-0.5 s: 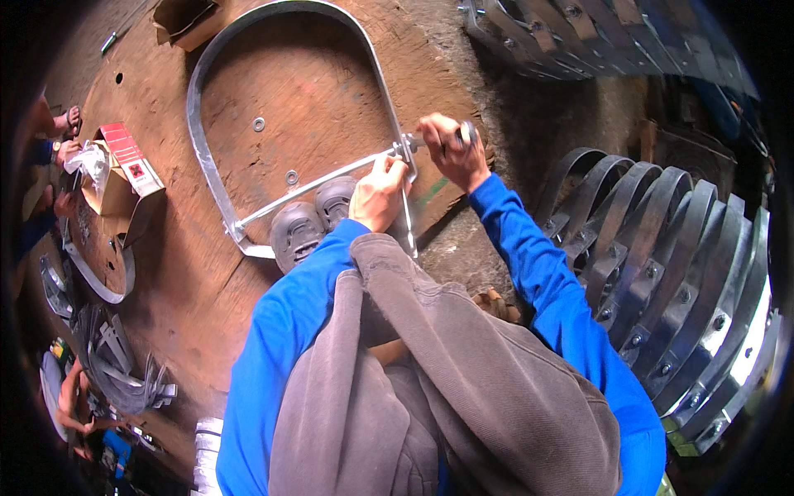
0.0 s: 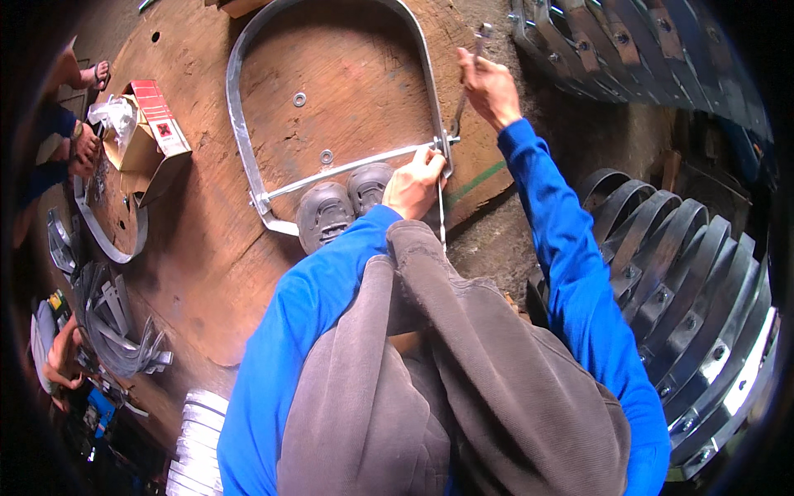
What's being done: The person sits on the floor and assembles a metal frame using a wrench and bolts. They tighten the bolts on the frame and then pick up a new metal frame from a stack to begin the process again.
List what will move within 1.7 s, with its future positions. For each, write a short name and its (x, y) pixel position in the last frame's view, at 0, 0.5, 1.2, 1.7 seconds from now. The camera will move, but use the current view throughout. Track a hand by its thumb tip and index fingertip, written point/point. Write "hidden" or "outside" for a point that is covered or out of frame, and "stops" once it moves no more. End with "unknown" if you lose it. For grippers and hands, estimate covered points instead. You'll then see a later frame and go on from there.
steel combination wrench: (469, 82) (485, 188) (457, 84) (502, 104)
slim silver wrench: (440, 202) (446, 196) (447, 203) (383, 127)
left hand: (445, 177)/(444, 164) (448, 177)/(446, 163) (443, 178)/(445, 167) (424, 118)/(422, 120)
right hand: (461, 62)/(464, 69) (483, 183)/(477, 175) (444, 66)/(447, 62) (495, 85)/(492, 81)

